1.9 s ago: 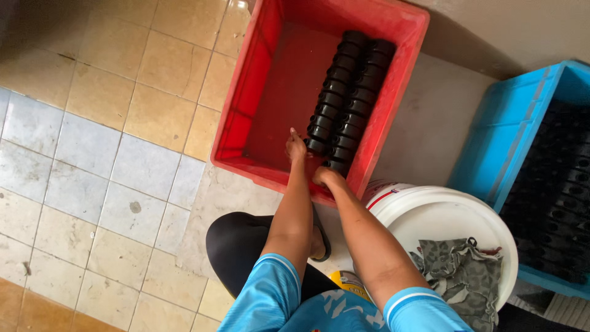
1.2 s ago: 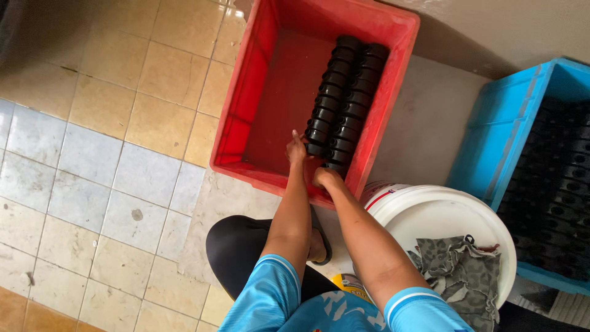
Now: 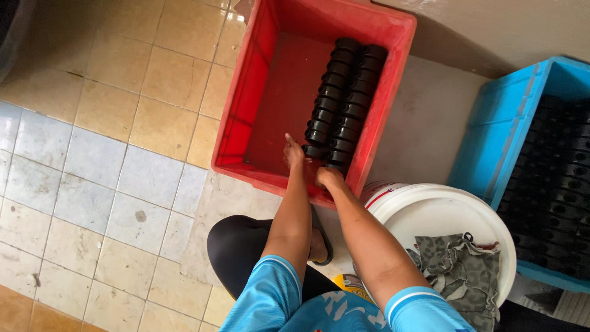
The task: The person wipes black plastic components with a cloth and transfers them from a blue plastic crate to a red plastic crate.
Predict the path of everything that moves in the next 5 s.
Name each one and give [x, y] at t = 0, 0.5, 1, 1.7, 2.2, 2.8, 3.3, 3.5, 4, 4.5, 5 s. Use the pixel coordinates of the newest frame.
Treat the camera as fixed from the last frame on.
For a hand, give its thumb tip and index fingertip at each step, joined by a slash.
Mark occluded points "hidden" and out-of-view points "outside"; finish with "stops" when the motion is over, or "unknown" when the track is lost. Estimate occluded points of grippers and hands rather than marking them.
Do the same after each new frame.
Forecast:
black round plastic component: hidden hidden hidden hidden hidden hidden [532, 245] [530, 238] outside [459, 224] [432, 242]
gray camouflage-patterned cloth: [456, 276] [456, 276] [456, 276] [456, 276] [456, 276] [456, 276] [456, 276] [456, 276] [456, 276] [456, 276] [464, 289]
left hand: [287, 128]/[298, 139] [293, 134]/[308, 144] [290, 132]/[299, 145] [292, 131]/[295, 146] [290, 118]/[286, 133] outside [537, 243]/[517, 229] [523, 235]/[501, 231] outside [443, 232]/[424, 216] [410, 251]/[404, 234]
right hand: [317, 187]/[323, 178] [320, 166]/[330, 153] [329, 197]/[337, 195] [331, 201]/[341, 197] [325, 170]/[330, 177] [574, 228]/[564, 219] [549, 239]/[539, 228] [549, 238]/[543, 229] outside [495, 258]/[508, 236] [458, 269]/[464, 254]

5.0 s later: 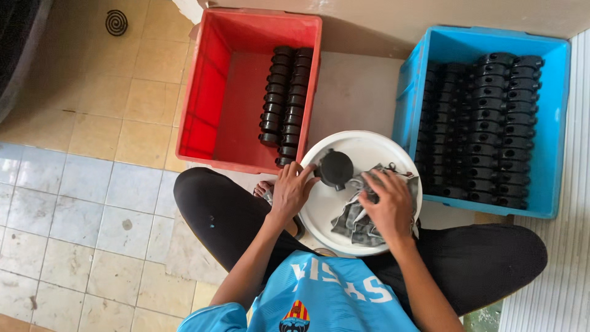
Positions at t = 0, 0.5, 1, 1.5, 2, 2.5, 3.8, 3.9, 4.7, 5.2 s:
black round plastic component: [336, 169] [340, 169] [347, 163] [346, 161] [345, 160] [340, 164] [346, 163] stops
gray camouflage-patterned cloth: [373, 207] [375, 204] [369, 197] [366, 196] [364, 196] [364, 192] [371, 196] [370, 194] [368, 199] [369, 200]
left hand: [319, 179]/[314, 168] [337, 198]/[317, 162] [335, 181]/[327, 172] [332, 182]/[326, 173] [332, 182]/[326, 173] [333, 180]/[325, 172] [334, 179]/[325, 171] [333, 178]/[325, 171] [329, 183]/[324, 174] [329, 183]/[325, 172]
right hand: [365, 191]/[363, 175] [372, 189]/[371, 171] [349, 189]/[342, 171] [341, 183]/[329, 168] [339, 180]/[328, 164] [345, 170]/[337, 152] [362, 183]/[351, 163] [361, 174]/[351, 154] [359, 185]/[343, 165] [352, 197]/[332, 177]

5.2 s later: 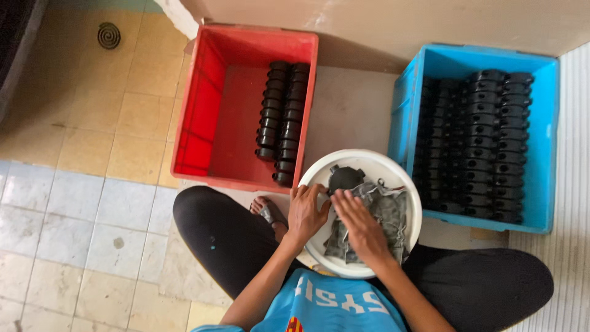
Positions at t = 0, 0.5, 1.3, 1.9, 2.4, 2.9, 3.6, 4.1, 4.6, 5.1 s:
black round plastic component: [346, 182] [346, 183] [341, 184] [345, 194] [346, 192] stops
left hand: [328, 203]/[324, 193] [331, 201]/[324, 193] [332, 199]/[321, 192] [333, 184]/[319, 187] [340, 219]/[325, 193] [337, 204]/[330, 194] stops
right hand: [352, 218]/[331, 199] [359, 215]/[341, 194] [368, 218]/[360, 206] [373, 217]/[363, 206] [373, 210]/[362, 201] [347, 208]/[351, 185] [342, 211]/[333, 190] [336, 201]/[333, 181] [351, 216]/[352, 192] [351, 207]/[351, 182]

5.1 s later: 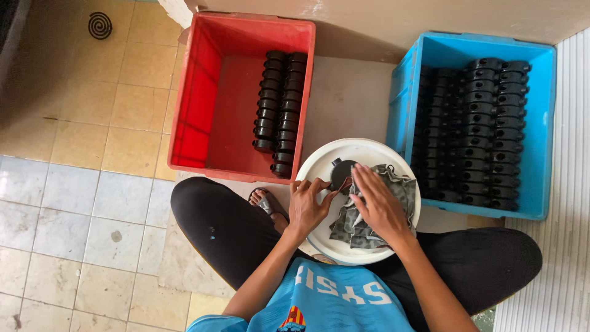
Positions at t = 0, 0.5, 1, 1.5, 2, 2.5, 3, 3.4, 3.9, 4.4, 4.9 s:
black round plastic component: [346, 175] [345, 174] [348, 176] [346, 176] [347, 176] [345, 173] [345, 175] [343, 175] [321, 164] [244, 118] [237, 138]
left hand: [336, 192]/[327, 186] [336, 191]/[327, 185] [335, 193]/[326, 187] [334, 193]/[326, 187] [333, 194]/[327, 188] [332, 194]/[325, 187] [333, 194]/[325, 187] [332, 193]/[324, 187] [307, 181]/[301, 170] [228, 115]/[227, 111] [245, 130]/[233, 138]
right hand: [351, 195]/[351, 170] [354, 192]/[347, 174] [358, 200]/[351, 182] [361, 193]/[354, 173] [350, 212]/[342, 192] [339, 204]/[331, 186] [349, 201]/[342, 184] [352, 214]/[344, 197] [344, 169]/[343, 141] [252, 117]/[261, 108] [267, 126]/[268, 121]

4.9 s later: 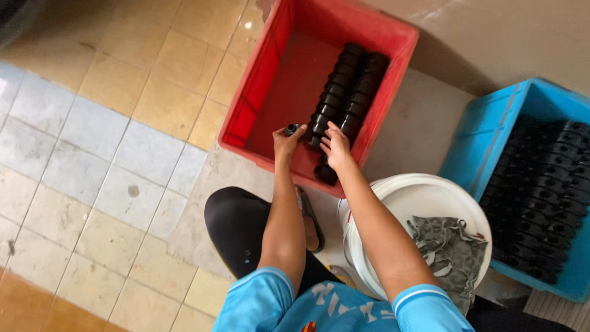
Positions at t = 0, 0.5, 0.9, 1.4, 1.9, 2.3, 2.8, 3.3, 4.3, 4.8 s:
black round plastic component: [295, 132] [308, 159] [310, 161] [311, 154] stops
black round plastic component: hidden hidden hidden hidden hidden hidden hidden [488, 246] [565, 216] [436, 197]
left hand: [306, 126]/[286, 128] [318, 157]/[283, 149] [311, 162]/[306, 161] [310, 157]/[300, 160] [312, 166]/[288, 142] [313, 92]/[303, 79] [530, 182]/[539, 177] [502, 259]/[467, 240] [562, 210]/[538, 196] [414, 207]/[412, 191]
right hand: [329, 127]/[329, 121] [332, 142]/[331, 141] [317, 166]/[316, 157] [323, 152]/[319, 147] [330, 142]/[326, 138] [370, 111]/[360, 107] [528, 218]/[521, 210] [497, 244]/[491, 239] outside [418, 239]/[434, 226]

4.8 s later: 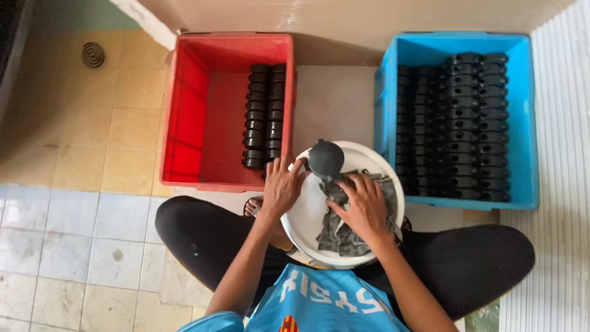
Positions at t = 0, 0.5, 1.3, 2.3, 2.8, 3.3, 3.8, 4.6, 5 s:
black round plastic component: [325, 159] [326, 178] [330, 174] stops
gray camouflage-patterned cloth: [358, 214] [359, 217] [357, 215] [349, 206] [348, 207] [344, 210] [342, 209] [341, 205] [349, 212]
left hand: [311, 173]/[306, 161] [307, 183]/[306, 172] [322, 204]/[307, 183] [319, 193]/[314, 183] [317, 194]/[314, 183] [317, 196]/[313, 185] [316, 195]/[312, 183] [315, 196]/[312, 185] [321, 194]/[312, 184]
right hand: [329, 200]/[338, 184] [348, 204]/[347, 192] [347, 200]/[344, 189] [326, 205]/[320, 185] [329, 202]/[321, 182] [333, 201]/[316, 184] [331, 198]/[318, 181] [328, 194]/[313, 179] [342, 190]/[328, 177]

